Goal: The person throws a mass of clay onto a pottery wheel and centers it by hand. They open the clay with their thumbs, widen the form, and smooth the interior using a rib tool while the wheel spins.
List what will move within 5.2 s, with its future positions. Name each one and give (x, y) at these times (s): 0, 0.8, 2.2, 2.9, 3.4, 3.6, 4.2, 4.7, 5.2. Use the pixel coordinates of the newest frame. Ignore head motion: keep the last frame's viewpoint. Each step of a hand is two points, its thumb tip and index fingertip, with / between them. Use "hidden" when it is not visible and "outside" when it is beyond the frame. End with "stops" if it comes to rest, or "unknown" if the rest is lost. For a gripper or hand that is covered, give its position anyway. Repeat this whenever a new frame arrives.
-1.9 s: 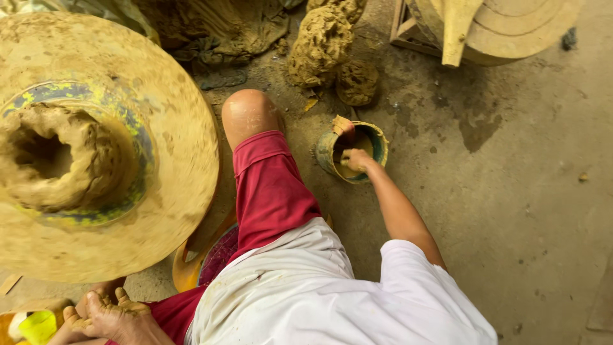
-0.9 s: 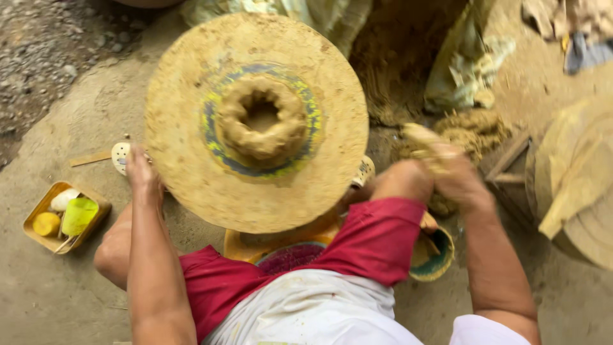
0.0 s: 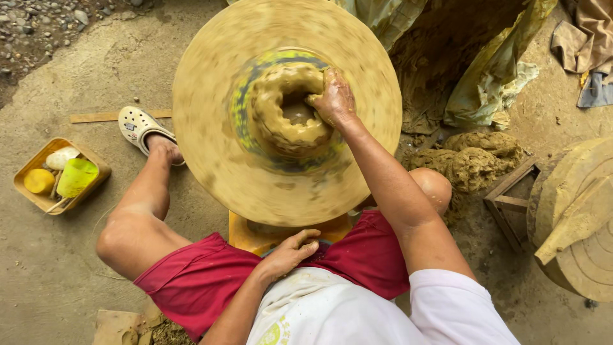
left hand: (317, 244)/(321, 234) (187, 109)/(153, 105) (202, 131)/(173, 133) (250, 203)/(228, 204) (238, 187)/(212, 198) (196, 139)/(158, 138) (167, 106)/(143, 102) (240, 201)/(213, 203) (229, 187)/(209, 192)

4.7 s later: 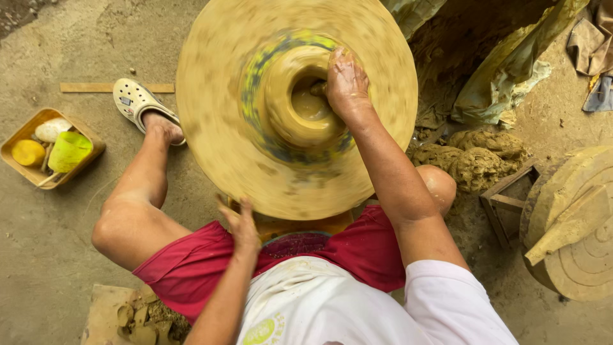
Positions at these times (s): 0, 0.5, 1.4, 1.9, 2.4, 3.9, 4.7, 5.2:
round clay-covered pottery wheel: (297, 101) (298, 100) (300, 97) (298, 98) (302, 99) (317, 97) stops
hollow wet clay pot: (306, 96) (309, 97) (315, 95) (316, 97) (318, 98) (337, 105) stops
small handful of clay scrap: hidden hidden hidden hidden hidden (525, 129) (488, 83) hidden
left hand: (246, 196)/(217, 194) (235, 180)/(213, 183) (273, 208)/(262, 197) (280, 220)/(277, 214) (283, 225)/(285, 212) (302, 237)/(301, 216) (308, 246)/(304, 218) (307, 243)/(304, 217)
right hand: (325, 80)/(337, 58) (322, 86)/(341, 59) (313, 96)/(345, 58) (310, 97)/(350, 54) (309, 97)/(347, 56) (513, 120)/(519, 110) (491, 83)/(500, 71) unknown

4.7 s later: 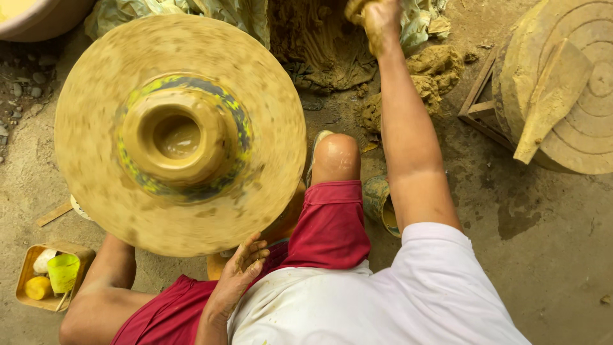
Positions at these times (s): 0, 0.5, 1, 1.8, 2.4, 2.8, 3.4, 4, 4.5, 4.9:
left hand: (262, 261)/(258, 236) (261, 260)/(258, 235) (256, 266)/(254, 237) (241, 270)/(237, 242) (231, 270)/(228, 239) (234, 271)/(231, 241) (226, 272)/(222, 243) (216, 270)/(213, 244) (226, 267)/(225, 244) (223, 269)/(222, 245)

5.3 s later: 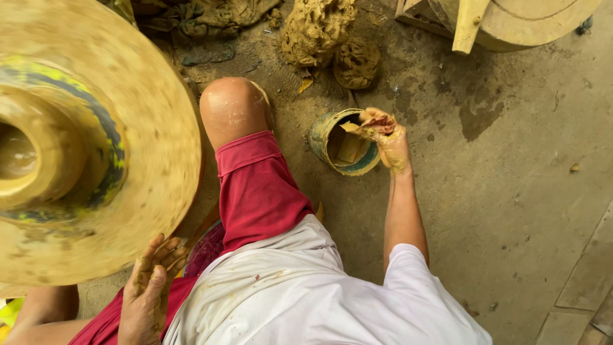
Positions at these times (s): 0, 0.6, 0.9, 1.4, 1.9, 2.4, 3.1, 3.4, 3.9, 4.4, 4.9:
round clay-covered pottery wheel: (54, 140) (54, 140) (54, 140) (54, 140) (54, 140) (54, 140) (54, 140) (54, 140) (54, 140) (54, 140) (122, 123)
red cloth strip: (376, 126) hidden hidden hidden hidden (372, 141) (406, 189) (401, 185) (420, 148) (383, 78) outside
left hand: (161, 263)/(161, 236) (167, 265)/(166, 238) (167, 264)/(167, 237) (167, 265)/(166, 239) (171, 266)/(170, 240) (217, 242)/(210, 195) (402, 184)/(402, 182) (411, 192)/(410, 188) (477, 148)/(480, 140) (472, 96)/(529, 78) (42, 216)/(23, 220)
right hand: (364, 130)/(365, 114) (339, 129)/(339, 123) (342, 122)/(340, 121) (350, 113)/(346, 119) (354, 113)/(349, 118) (365, 143)/(371, 133) (371, 190)/(377, 187) (369, 177)/(370, 173) (353, 166)/(351, 152) (427, 56)/(444, 22) outside

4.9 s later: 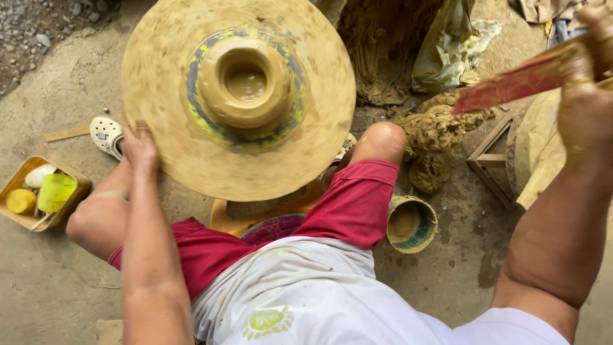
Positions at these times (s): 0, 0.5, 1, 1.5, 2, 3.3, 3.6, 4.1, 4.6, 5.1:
round clay-covered pottery wheel: (239, 92) (252, 95) (249, 100) (247, 99) (249, 102) (251, 105) (249, 107) (247, 108) (248, 107) (241, 98)
red cloth strip: (522, 80) (356, 88) (256, 93) stops
left hand: (143, 117)/(121, 110) (201, 168)/(178, 171) (165, 109)/(146, 104) (194, 160)/(167, 168) (174, 159)/(162, 169) (188, 165)/(168, 171) (178, 167)/(165, 174) (168, 139)/(145, 143) (284, 215)/(284, 218) (265, 204)/(268, 197)

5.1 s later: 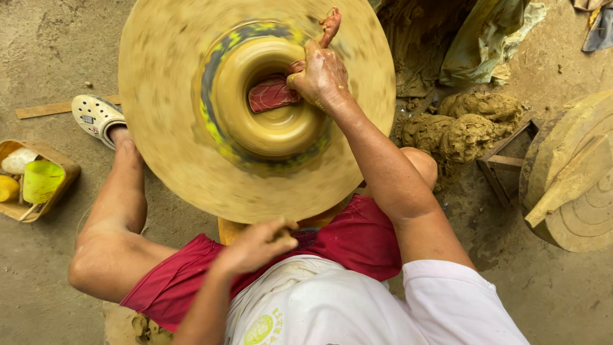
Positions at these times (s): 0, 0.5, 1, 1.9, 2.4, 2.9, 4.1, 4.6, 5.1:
red cloth strip: (274, 93) (276, 90) (274, 92) (273, 88) (275, 82) (275, 80) stops
left hand: (291, 239)/(290, 223) (158, 130)/(132, 127) (141, 145)/(122, 139) (197, 192)/(178, 190) (156, 139)/(134, 140) (173, 166)/(146, 165) (292, 225)/(292, 223) stops
right hand: (294, 80)/(310, 60) (296, 77)/(312, 57) (292, 77)/(309, 57) (292, 76)/(307, 55) (297, 71)/(313, 54) (297, 70)/(312, 53) (301, 67)/(314, 52) stops

